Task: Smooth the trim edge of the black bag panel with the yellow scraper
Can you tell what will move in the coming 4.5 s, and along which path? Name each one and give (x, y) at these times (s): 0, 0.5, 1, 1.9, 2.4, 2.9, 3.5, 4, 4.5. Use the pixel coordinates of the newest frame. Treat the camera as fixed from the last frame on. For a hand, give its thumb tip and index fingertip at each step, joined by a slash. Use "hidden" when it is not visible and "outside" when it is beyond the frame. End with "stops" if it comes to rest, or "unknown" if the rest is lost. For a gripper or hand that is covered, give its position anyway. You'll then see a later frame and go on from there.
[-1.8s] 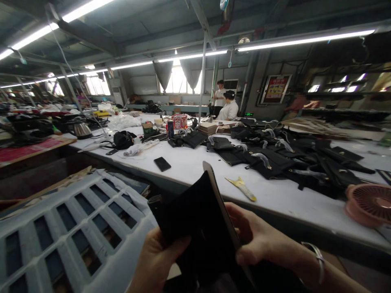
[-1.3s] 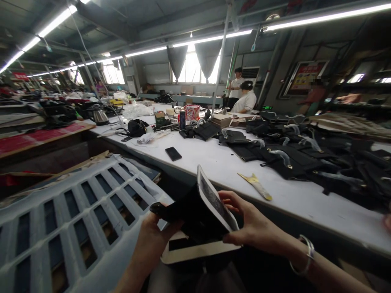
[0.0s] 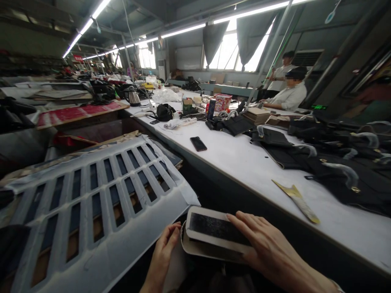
black bag panel with beige trim: (220, 232) (217, 239) (218, 242) (228, 240) (227, 237) (231, 238) (232, 239) (233, 240) (235, 241)
black bag body: (211, 265) (204, 263) (198, 262) (190, 257) (187, 252) (203, 228) (216, 209) stops
right hand: (258, 250)/(228, 216) (248, 256)/(220, 231) (246, 260)/(220, 235) (206, 251)/(194, 239) (193, 244)/(187, 237) (197, 247)/(185, 233) (199, 248)/(186, 231) (200, 248)/(186, 231) (204, 249)/(189, 233)

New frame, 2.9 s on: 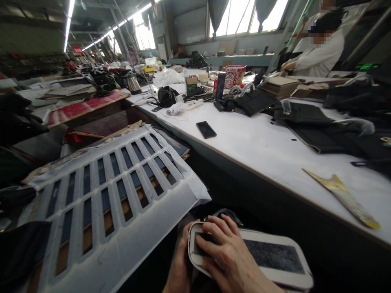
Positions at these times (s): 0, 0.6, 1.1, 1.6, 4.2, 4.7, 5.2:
black bag panel with beige trim: (252, 255) (252, 253) (253, 253) (255, 253) (270, 261) (266, 252) (267, 252)
black bag body: (215, 251) (227, 222) (226, 220) (227, 220) outside outside outside
right hand: (206, 261)/(191, 243) (209, 260)/(193, 239) (210, 260)/(192, 238) (216, 260)/(197, 240) (322, 265)/(285, 246) (307, 261)/(296, 249) (306, 261)/(299, 249)

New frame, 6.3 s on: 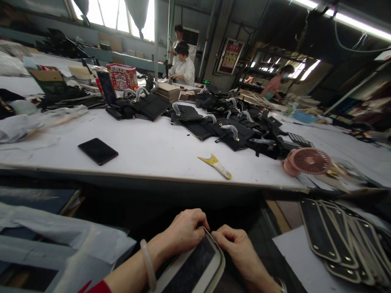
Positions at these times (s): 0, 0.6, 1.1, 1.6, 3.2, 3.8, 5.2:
black bag panel with beige trim: (192, 267) (191, 269) (188, 279) (191, 276) (186, 279) (184, 285) (190, 270)
black bag body: (227, 281) (227, 281) outside (166, 245) (169, 254) (152, 268) (155, 266)
left hand: (200, 230)/(207, 234) (200, 231)/(207, 235) (200, 234)/(208, 236) (201, 235)/(208, 237) (159, 282)/(156, 262) (160, 287)/(154, 275) (189, 254)/(197, 234)
right hand: (210, 231)/(216, 250) (205, 239)/(198, 245) (202, 243)/(200, 249) (202, 244)/(209, 254) unknown

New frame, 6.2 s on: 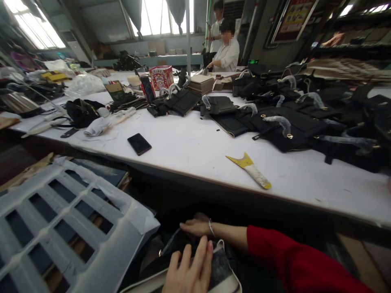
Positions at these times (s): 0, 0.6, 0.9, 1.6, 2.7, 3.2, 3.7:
black bag panel with beige trim: (195, 275) outside (182, 292) (187, 285) outside outside outside
black bag body: (171, 252) (168, 257) (166, 255) (163, 256) outside outside outside
left hand: (194, 264)/(211, 244) outside/(212, 271) (115, 266)/(130, 257) (163, 257)/(165, 245) (163, 255)/(163, 250) (158, 263)/(160, 256) (150, 261)/(155, 258)
right hand: (179, 226)/(185, 233) (169, 231)/(179, 244) (178, 251)/(168, 240) (157, 257)/(171, 265) outside outside outside

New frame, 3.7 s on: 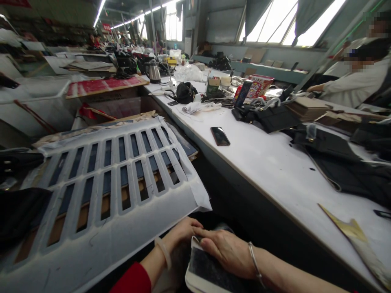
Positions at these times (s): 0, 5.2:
black bag panel with beige trim: (217, 273) (246, 288)
black bag body: (181, 269) (251, 263)
left hand: (204, 230)/(205, 231) outside

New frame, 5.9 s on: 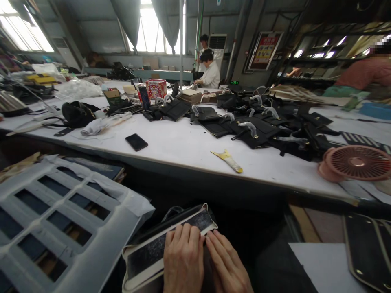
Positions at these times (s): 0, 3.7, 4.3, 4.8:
black bag panel with beige trim: (166, 247) (166, 240) (190, 224) (192, 221)
black bag body: (168, 228) (181, 261) (179, 213) (180, 212)
right hand: (220, 261)/(207, 243) (218, 245)/(213, 236) unknown

